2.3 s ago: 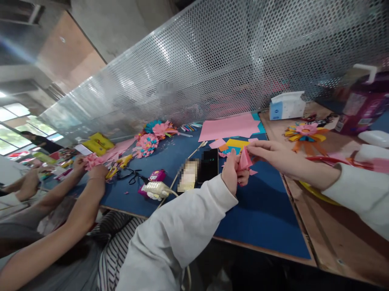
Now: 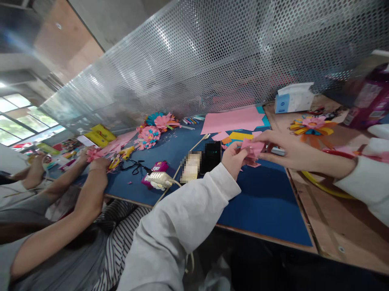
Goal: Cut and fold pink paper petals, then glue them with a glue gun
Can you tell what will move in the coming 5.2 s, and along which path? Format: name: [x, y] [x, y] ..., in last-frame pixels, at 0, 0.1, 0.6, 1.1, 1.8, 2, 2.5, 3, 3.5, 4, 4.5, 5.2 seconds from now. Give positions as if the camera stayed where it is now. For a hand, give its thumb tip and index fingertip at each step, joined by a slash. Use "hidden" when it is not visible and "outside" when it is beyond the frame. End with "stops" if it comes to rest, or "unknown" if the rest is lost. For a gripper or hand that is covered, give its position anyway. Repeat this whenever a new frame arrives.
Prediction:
small folded pink paper: [253, 150] [254, 152] [257, 156] [261, 155] [263, 156] [262, 156] [263, 157] [262, 156] [262, 154] [261, 151] [259, 150] [257, 152]
left hand: [254, 147]/[250, 147] [254, 149]/[251, 147] [263, 153]/[258, 153] [266, 153]/[262, 153] [271, 159]/[266, 158] [269, 158]/[262, 158] [268, 157]/[260, 158] [267, 157]/[259, 157] [264, 154]/[256, 156] [267, 153]/[255, 154] [268, 155]/[258, 155] [266, 154]/[256, 149]
right hand: [258, 155]/[249, 143] [260, 162]/[251, 152] [266, 161]/[259, 160] [266, 156]/[263, 158] [266, 153]/[263, 155] [266, 154]/[264, 157] [264, 153]/[263, 156] [262, 153]/[264, 156] [262, 155]/[268, 158] [262, 155]/[267, 158] [268, 149]/[268, 159] [264, 150]/[259, 149]

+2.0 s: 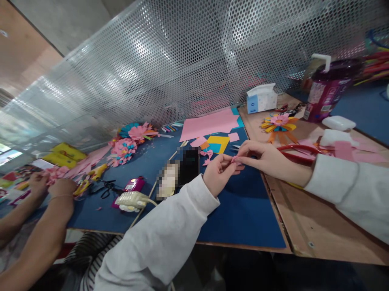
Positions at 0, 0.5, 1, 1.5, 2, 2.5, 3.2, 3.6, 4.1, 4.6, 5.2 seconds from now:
small folded pink paper: [235, 161] [236, 161] [235, 160] [236, 158] [235, 155] [232, 155] [232, 156] [230, 152] [231, 157] [314, 275] [313, 269]
left hand: [241, 163]/[236, 162] [240, 161]/[235, 162] [239, 162]/[234, 162] [237, 159]/[231, 160] [239, 158]/[230, 159] [240, 159]/[232, 159] [238, 158]/[232, 153] [230, 154]/[224, 154] [232, 156]/[227, 156] [285, 272]/[276, 276] [282, 256]/[280, 274]
right hand: [237, 159]/[238, 161] [236, 158]/[237, 160] [234, 158]/[238, 159] [235, 160]/[242, 161] [235, 159]/[242, 162] [239, 153]/[243, 162] [236, 154]/[234, 153] [239, 155]/[232, 144] [237, 159]/[231, 151] [190, 188]/[182, 186] [171, 194]/[168, 191]

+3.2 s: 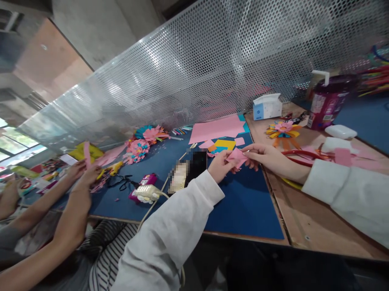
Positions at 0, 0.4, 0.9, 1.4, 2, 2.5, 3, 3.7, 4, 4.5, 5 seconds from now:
small folded pink paper: [237, 158] [235, 154] [236, 158] [307, 261] stops
left hand: [243, 159]/[237, 155] [235, 155]/[230, 155] [237, 157]/[232, 157] [281, 258]/[273, 262] [279, 244]/[278, 264] [278, 243]/[286, 259] [276, 242]/[285, 262] [278, 244]/[284, 263] stops
right hand: [241, 156]/[239, 155] [243, 157]/[237, 147] [242, 160]/[237, 153] [198, 184]/[191, 183] [181, 189]/[179, 187] [182, 189]/[178, 187] [183, 188]/[179, 187] [181, 192]/[177, 191] [181, 188]/[178, 186] [182, 188]/[178, 185] [185, 181]/[176, 163]

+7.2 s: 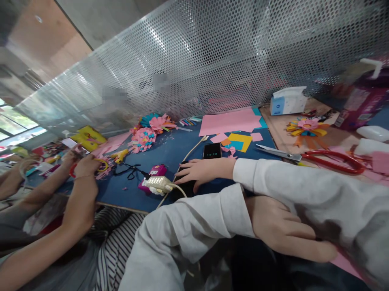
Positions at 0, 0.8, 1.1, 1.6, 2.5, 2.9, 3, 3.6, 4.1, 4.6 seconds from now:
small folded pink paper: [345, 264] [337, 258] [336, 245] [339, 267] [345, 260] [344, 264] [343, 267] stops
black smartphone with yellow wallpaper: [184, 185] [184, 182] [184, 181] [184, 185] [190, 169] stops
left hand: [319, 250]/[323, 258] [321, 252]/[320, 258] [322, 256]/[321, 262] [317, 260]/[324, 266] [317, 246]/[331, 259] [317, 243]/[333, 260] [319, 246]/[333, 260] [319, 247]/[320, 260] [321, 250]/[315, 263] [318, 253]/[310, 264]
right hand: [193, 189]/[175, 183] [198, 175]/[178, 173] [197, 172]/[177, 168] [191, 197]/[175, 187] [196, 183]/[190, 180] [198, 163]/[192, 161] [198, 161]/[191, 159] [199, 162]/[188, 163] [202, 167]/[190, 168] [204, 166]/[192, 166]

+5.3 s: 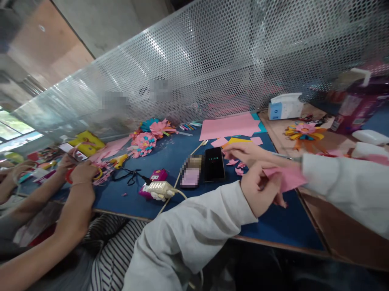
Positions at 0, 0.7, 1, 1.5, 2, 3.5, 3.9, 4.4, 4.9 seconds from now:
small folded pink paper: [289, 176] [258, 159] [259, 159] [335, 261] [342, 248] [262, 160] [263, 160] [263, 163] [264, 164]
left hand: [285, 175]/[281, 171] [262, 160]/[257, 158] [261, 160]/[258, 161] [321, 283]/[314, 286] [309, 252]/[321, 251] [262, 161]/[260, 155] [264, 164]/[265, 158] [200, 160]/[186, 144] [201, 169]/[188, 149]
right hand: [231, 150]/[221, 153] [272, 171]/[260, 166] [272, 171]/[264, 165] [221, 182]/[210, 177] [197, 189]/[189, 184] [268, 166]/[258, 160] [271, 164]/[265, 166] [270, 164]/[264, 168] [270, 166]/[267, 170]

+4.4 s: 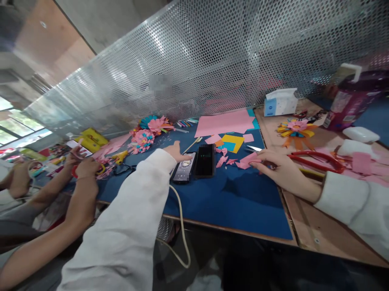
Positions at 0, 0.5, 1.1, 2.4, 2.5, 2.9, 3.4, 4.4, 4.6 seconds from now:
small folded pink paper: [247, 162] [248, 162] [248, 164] [246, 169] [246, 170] [245, 170] [247, 169] [260, 154] [267, 151]
left hand: [192, 158]/[180, 142] [193, 166]/[182, 146] [193, 165]/[183, 149] unknown
right hand: [252, 163]/[248, 166] [252, 165]/[251, 168] [253, 167]/[251, 169] [251, 174]/[249, 177] [252, 173]/[249, 176] [252, 175]/[248, 177] [253, 173]/[249, 176] [260, 157]/[256, 158] [270, 158]/[262, 157]

